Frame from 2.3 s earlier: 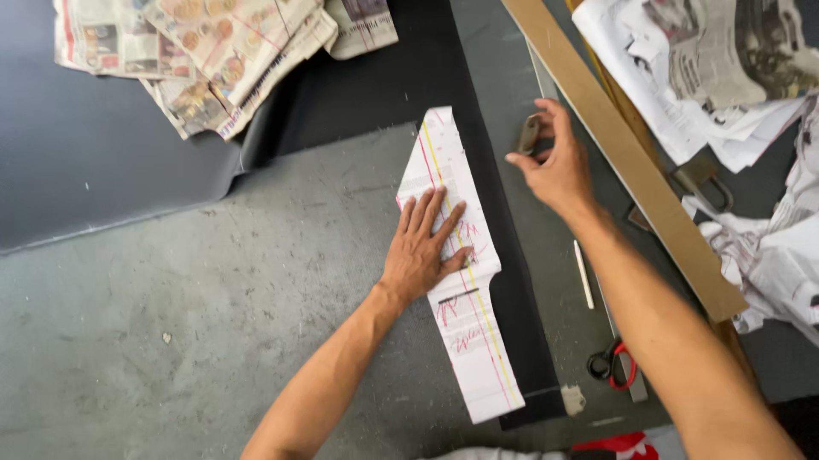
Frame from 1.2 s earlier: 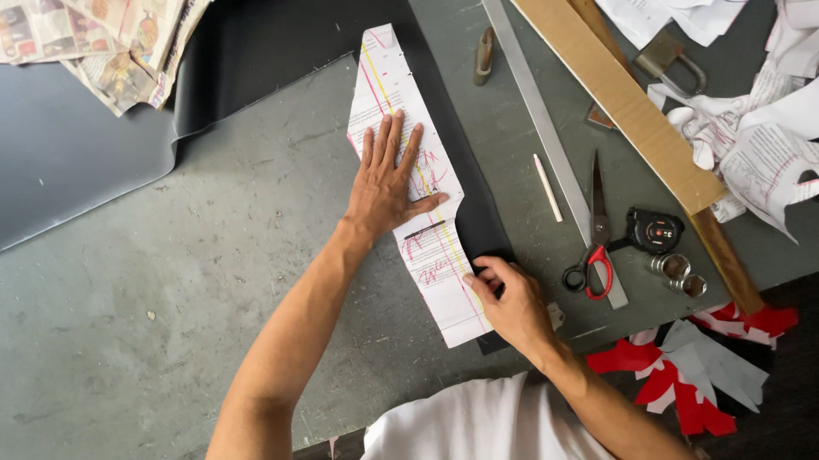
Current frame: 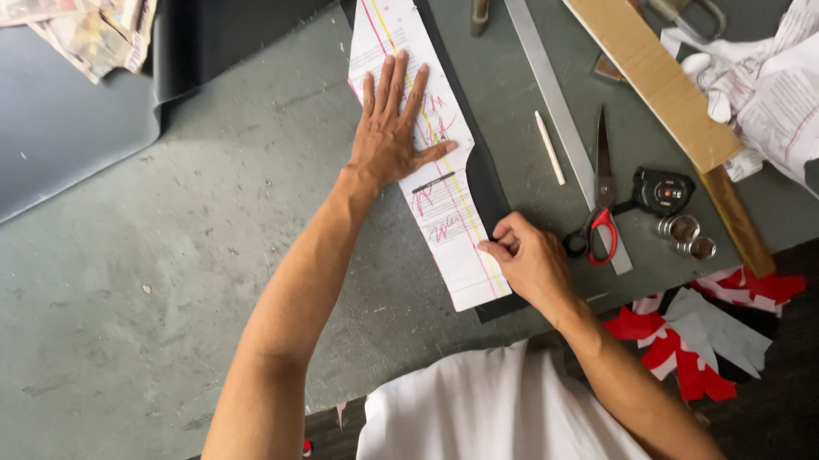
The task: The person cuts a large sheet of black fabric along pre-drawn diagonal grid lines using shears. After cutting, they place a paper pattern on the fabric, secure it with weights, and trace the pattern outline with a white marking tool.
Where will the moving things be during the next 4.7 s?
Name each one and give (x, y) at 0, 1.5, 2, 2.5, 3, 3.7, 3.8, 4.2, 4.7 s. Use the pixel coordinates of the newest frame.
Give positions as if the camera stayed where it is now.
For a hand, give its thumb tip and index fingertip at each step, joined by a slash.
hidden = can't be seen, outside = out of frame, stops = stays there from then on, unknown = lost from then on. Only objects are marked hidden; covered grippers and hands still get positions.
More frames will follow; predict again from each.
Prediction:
left hand: (458, 149)/(422, 63) (454, 152)/(422, 63) (454, 151)/(419, 61) (456, 152)/(426, 61) (457, 160)/(429, 64) (460, 159)/(430, 64) (460, 158)/(428, 64) (467, 185)/(462, 138) (480, 274)/(471, 217)
right hand: (480, 242)/(499, 234) (475, 247)/(491, 245) (475, 247)/(490, 244) (477, 246)/(492, 244) (479, 247)/(496, 246) (485, 266)/(508, 259) stops

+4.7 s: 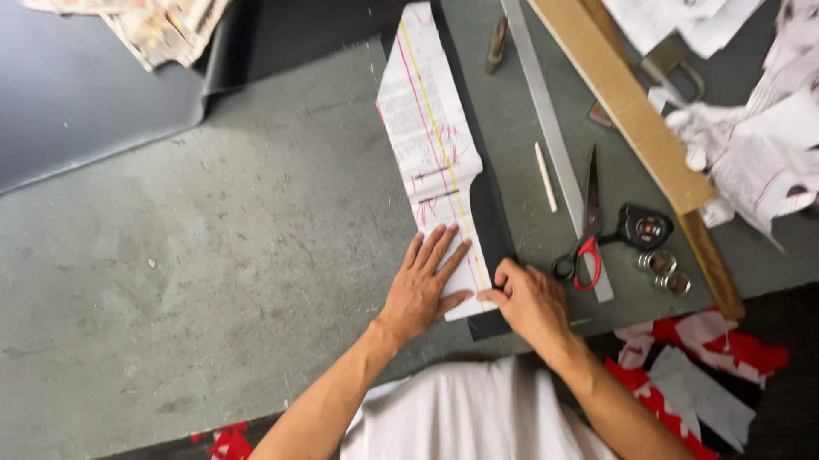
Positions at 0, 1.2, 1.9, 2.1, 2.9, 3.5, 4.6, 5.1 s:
chrome socket: (658, 262) (658, 262) (658, 262) (658, 262) (658, 262) (658, 262) (481, 282) (481, 282)
left hand: (470, 297)/(467, 241) (470, 317)/(459, 226) (473, 316)/(464, 218) (474, 315)/(465, 216) unknown
right hand: (478, 297)/(503, 285) (482, 295)/(507, 285) (493, 294)/(512, 285) (493, 295)/(512, 285) (494, 297)/(513, 285) (501, 285)/(515, 279) (478, 298)/(477, 265) (513, 289)/(518, 254)

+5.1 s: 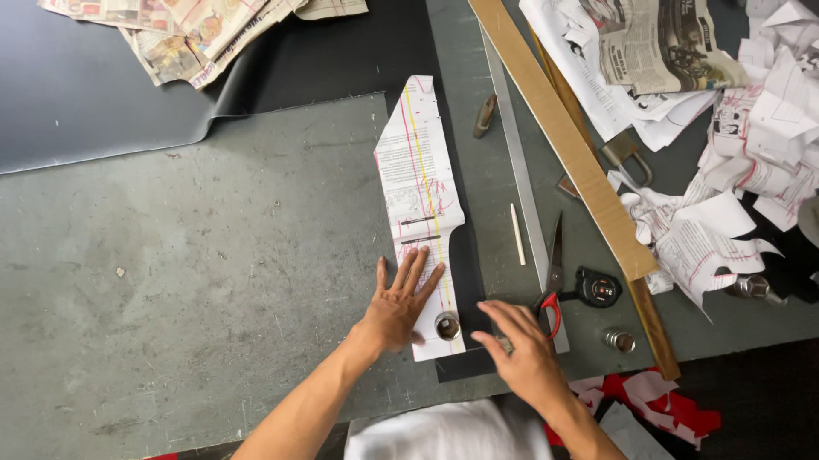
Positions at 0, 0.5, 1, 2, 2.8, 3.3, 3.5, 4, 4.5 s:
white paper pattern: (421, 215) (414, 200) (417, 203) (420, 203) (423, 203) stops
brass padlock: (485, 115) (485, 115) (485, 115) (456, 180) (448, 185) stops
left hand: (419, 344)/(439, 264) (409, 253)/(426, 221) (433, 240)/(429, 207) (429, 226)/(419, 189) (419, 123)/(417, 93) (424, 81)/(424, 50) (423, 80)/(424, 49) (424, 76)/(426, 43) (426, 69)/(429, 40)
right hand: (477, 333)/(484, 301) (522, 285)/(525, 262) (482, 254)/(480, 232) (451, 206)/(454, 160) (459, 215)/(455, 164) (481, 213)/(480, 174) (479, 213)/(479, 175) (478, 207)/(476, 171) (471, 146)/(469, 117)

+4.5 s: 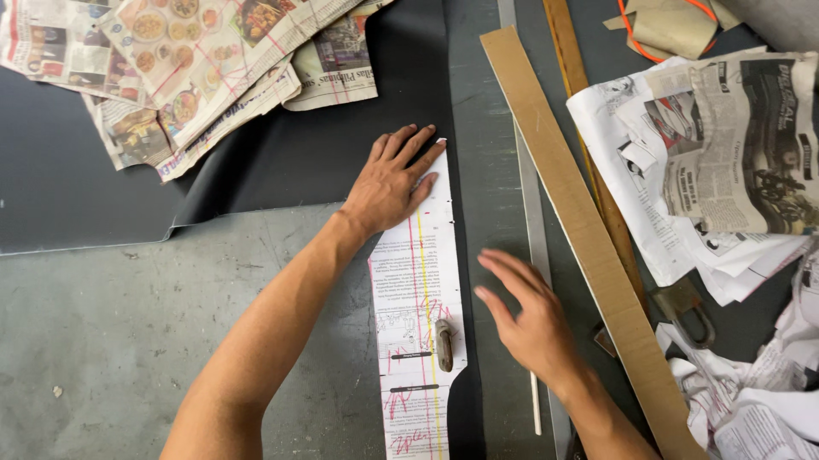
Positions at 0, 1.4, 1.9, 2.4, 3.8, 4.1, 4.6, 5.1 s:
long cardboard strip: (586, 245) (586, 245) (586, 245) (586, 245) (586, 245) (586, 245) (586, 245) (609, 238)
left hand: (434, 178)/(441, 143) (437, 145)/(436, 138) (445, 142)/(435, 133) (443, 138)/(433, 133) (416, 189)/(429, 151) stops
right hand: (478, 293)/(480, 256) (425, 261)/(424, 220) (421, 241)/(426, 193) (416, 219)/(432, 167) (415, 227)/(435, 169) (424, 230)/(436, 175) (644, 335)/(651, 318) (620, 374)/(648, 352)

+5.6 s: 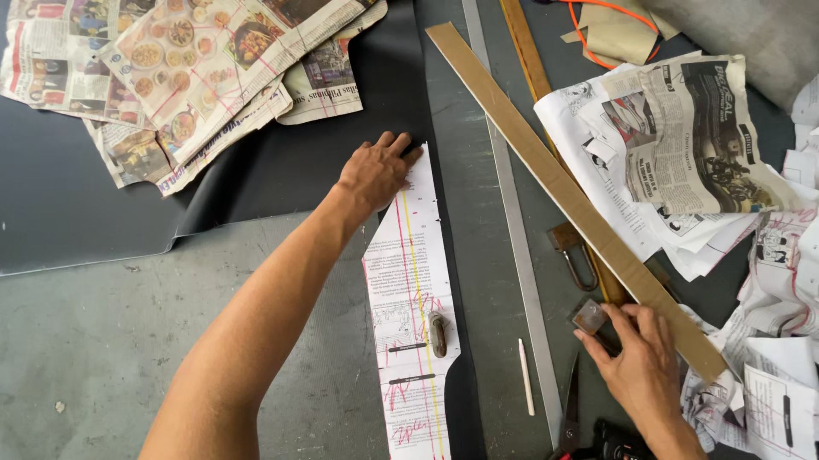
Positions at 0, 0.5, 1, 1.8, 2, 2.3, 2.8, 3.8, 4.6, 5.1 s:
chrome socket: outside outside outside outside outside (639, 451) (442, 233) (448, 257) stops
silver padlock: (596, 323) (481, 238) (422, 178) (444, 176) stops
long cardboard strip: (569, 198) (595, 200) stops
white marking pencil: (526, 377) (526, 377) (526, 377) (526, 377) (526, 377) (526, 377) (526, 377) (534, 397) outside outside
left hand: (411, 190)/(422, 150) (412, 197)/(422, 160) (425, 197)/(428, 167) (437, 194)/(436, 173) (427, 198)/(434, 167) (421, 193)/(433, 159) (420, 196)/(433, 159) (396, 332)/(407, 307) outside outside
right hand: (581, 337)/(610, 306) (478, 258)/(482, 214) (417, 197)/(411, 146) outside/(700, 459) outside (620, 454)/(632, 425) (429, 248)/(428, 218) (531, 385)/(529, 365) outside outside

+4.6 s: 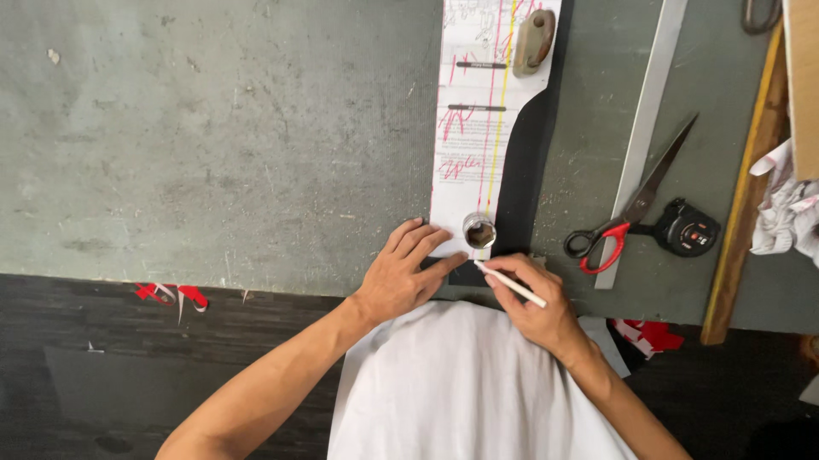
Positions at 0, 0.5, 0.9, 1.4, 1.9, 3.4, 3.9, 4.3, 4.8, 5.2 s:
long cardboard strip: (806, 64) (806, 64) (806, 64) (806, 64) (806, 64) (806, 64) (806, 64) (806, 64) outside outside
white marking pencil: (511, 284) (508, 292) (511, 285) (540, 274) outside outside (697, 184) (749, 183) outside outside
left hand: (441, 274)/(464, 255) (444, 279)/(464, 261) (443, 281)/(463, 263) (439, 274)/(460, 256) outside outside outside (675, 186)/(723, 153) (710, 154)/(689, 73) (690, 153)/(676, 83)
right hand: (492, 280)/(490, 265) (485, 288)/(482, 277) (490, 284)/(487, 273) (520, 268)/(517, 258) outside outside (656, 177)/(701, 142) (724, 181)/(768, 146) outside outside

